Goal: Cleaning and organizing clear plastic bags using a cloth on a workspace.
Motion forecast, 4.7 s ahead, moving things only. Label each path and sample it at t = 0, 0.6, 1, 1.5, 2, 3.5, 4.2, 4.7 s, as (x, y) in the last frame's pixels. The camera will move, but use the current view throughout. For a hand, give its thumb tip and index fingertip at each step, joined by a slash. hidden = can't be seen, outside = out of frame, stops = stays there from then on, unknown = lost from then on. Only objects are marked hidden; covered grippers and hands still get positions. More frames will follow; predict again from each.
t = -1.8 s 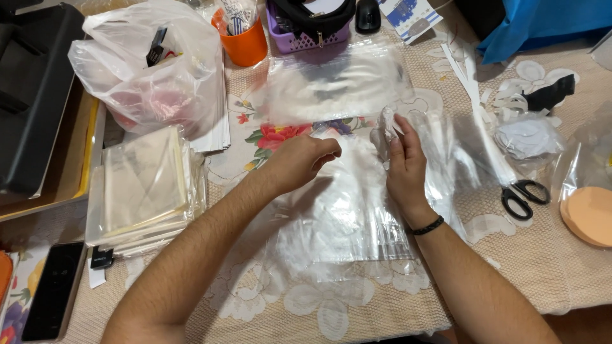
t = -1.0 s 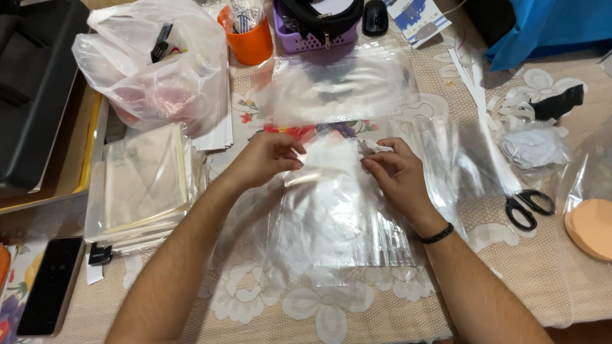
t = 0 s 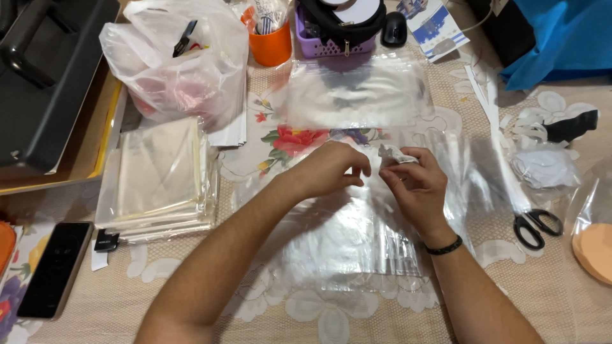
crumpled white cloth: (394, 156) (308, 201) outside (457, 295) (489, 283) (340, 86) (428, 79) (356, 76)
clear plastic bag: (306, 220) (296, 231) (299, 240) (303, 237) (361, 98) (359, 90) (356, 96) (356, 96)
left hand: (362, 185)/(367, 177) (359, 183)/(361, 176) (355, 184)/(355, 181) (322, 191)/(326, 195) (374, 56)/(387, 59) (321, 118)/(320, 100) (321, 115)/(316, 96) (320, 116)/(315, 97)
right hand: (381, 171)/(388, 169) (313, 214)/(302, 205) outside (476, 321)/(463, 301) (502, 297)/(494, 286) (344, 99)/(342, 76) (426, 99)/(422, 82) (356, 89)/(347, 76)

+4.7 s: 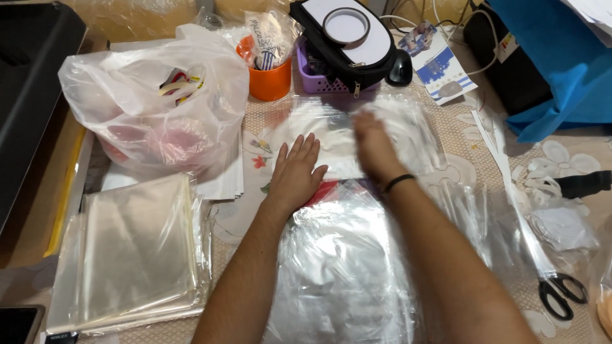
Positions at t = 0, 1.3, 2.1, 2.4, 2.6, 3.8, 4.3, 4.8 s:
crumpled white cloth: (361, 118) (358, 146) (398, 147) (399, 304) (388, 301) (412, 290) (420, 287) (438, 268)
clear plastic bag: hidden hidden hidden (344, 275) (344, 275) (358, 275) (354, 299) (387, 330)
left hand: (325, 166)/(319, 142) (308, 166)/(302, 128) (330, 160)/(304, 125) (361, 210)/(350, 195) (356, 251)/(358, 207) (363, 219)/(371, 195) (403, 225)/(402, 218) (389, 266)/(371, 204)
right hand: (361, 133)/(351, 117) (353, 174)/(347, 147) (419, 165)/(397, 139) (415, 283)/(388, 275) (389, 289)/(377, 262) (399, 268)/(414, 269) (403, 270)/(409, 252) (438, 239)/(428, 234)

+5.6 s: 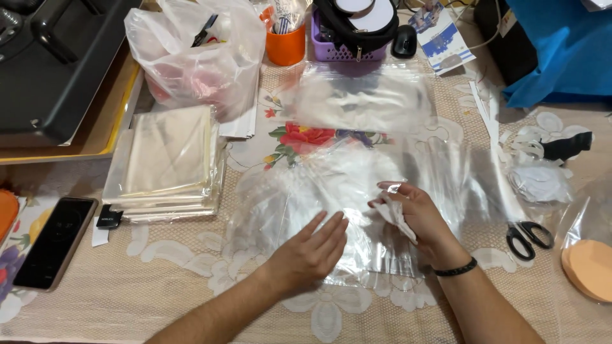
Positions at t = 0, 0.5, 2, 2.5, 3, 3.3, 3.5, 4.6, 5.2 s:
crumpled white cloth: (394, 214) hidden (411, 122) (538, 162) (464, 138) (395, 89) (335, 92) (392, 91) (366, 176)
clear plastic bag: (306, 210) (307, 205) (315, 200) (415, 91) (371, 101) (358, 100) (363, 101) stops
left hand: (327, 253)/(347, 236) (321, 280)/(341, 268) (315, 241)/(330, 223) (348, 73)/(357, 81) (315, 78)/(323, 81) (315, 82)/(300, 56) (321, 103)/(320, 90) (322, 100)/(316, 80) (339, 182)/(352, 143)
right hand: (382, 195)/(377, 187) (321, 256)/(304, 229) (427, 144)/(410, 122) (565, 175)/(559, 164) (484, 147)/(485, 122) (405, 97)/(404, 75) (339, 94)/(339, 82) (395, 105)/(390, 93) (374, 202)/(360, 181)

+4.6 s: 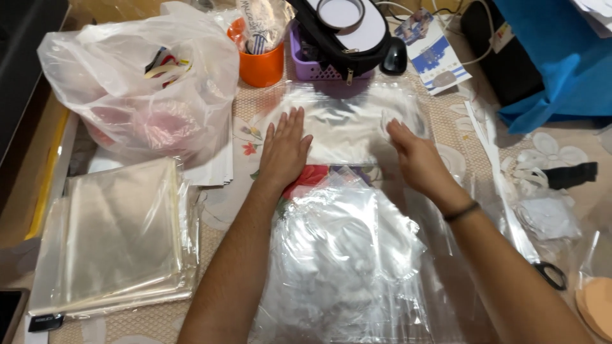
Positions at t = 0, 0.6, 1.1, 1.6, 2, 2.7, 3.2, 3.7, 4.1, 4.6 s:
crumpled white cloth: (390, 124) (371, 230) (377, 231) (381, 234) (366, 325) hidden hidden (331, 279) outside (483, 306)
clear plastic bag: hidden (326, 258) (327, 255) (323, 253) (318, 274) (313, 273) (317, 272) (318, 279) (319, 270) hidden
left hand: (311, 136)/(301, 111) (338, 231)/(347, 182) (329, 203)/(336, 173) (325, 205)/(329, 195) (355, 207)/(355, 211) (343, 215)/(352, 209) (341, 211)/(355, 205) (343, 204)/(352, 208) (352, 210)/(353, 219) unknown
right hand: (395, 141)/(387, 126) (383, 260)/(366, 236) (391, 254)/(377, 242) (394, 256)/(379, 243) (390, 333)/(371, 330) (296, 247)/(304, 248) (322, 269)/(306, 248) (356, 308)/(331, 280) outside (514, 342)/(486, 302)

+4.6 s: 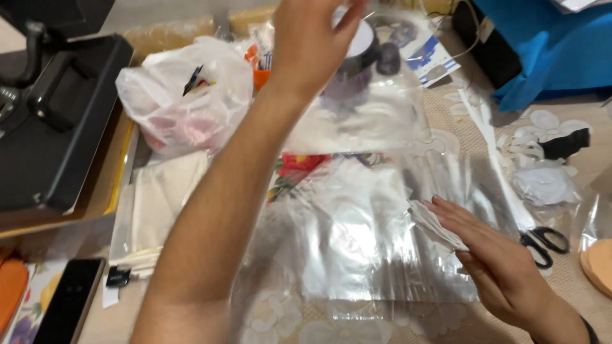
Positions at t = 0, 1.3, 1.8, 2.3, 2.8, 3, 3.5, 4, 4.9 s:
crumpled white cloth: (435, 226) (338, 108) (321, 105) (413, 102) (352, 220) (353, 230) (327, 243) (352, 220) (398, 177)
right hand: (461, 252)/(436, 221) (334, 124)/(329, 107) (330, 100)/(323, 96) (417, 115)/(411, 105) (362, 243)/(346, 217) (372, 252)/(349, 227) (341, 260)/(327, 240) (321, 267)/(291, 248) (401, 199)/(390, 173)

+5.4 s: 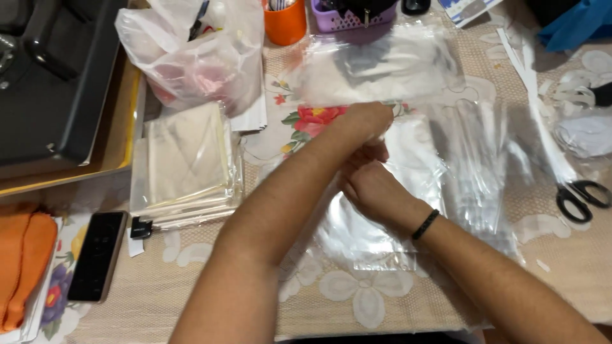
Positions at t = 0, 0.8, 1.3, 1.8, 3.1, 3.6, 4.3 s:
crumpled white cloth: (389, 191) (327, 301) (476, 111) (468, 111) (502, 108) (497, 106) (353, 63)
clear plastic bag: (330, 201) (333, 206) (341, 202) (347, 193) (390, 63) (380, 65) (375, 63)
left hand: (384, 152)/(381, 140) (373, 162)/(375, 145) (375, 159)/(389, 136) (367, 146)/(382, 142) (331, 57)/(338, 50) (302, 74)/(318, 59) (329, 95)/(327, 79)
right hand: (335, 179)/(351, 190) (361, 314)/(327, 298) (506, 119)/(500, 103) (498, 119)/(489, 104) (525, 124)/(521, 111) (511, 115)/(520, 94) (349, 84)/(339, 65)

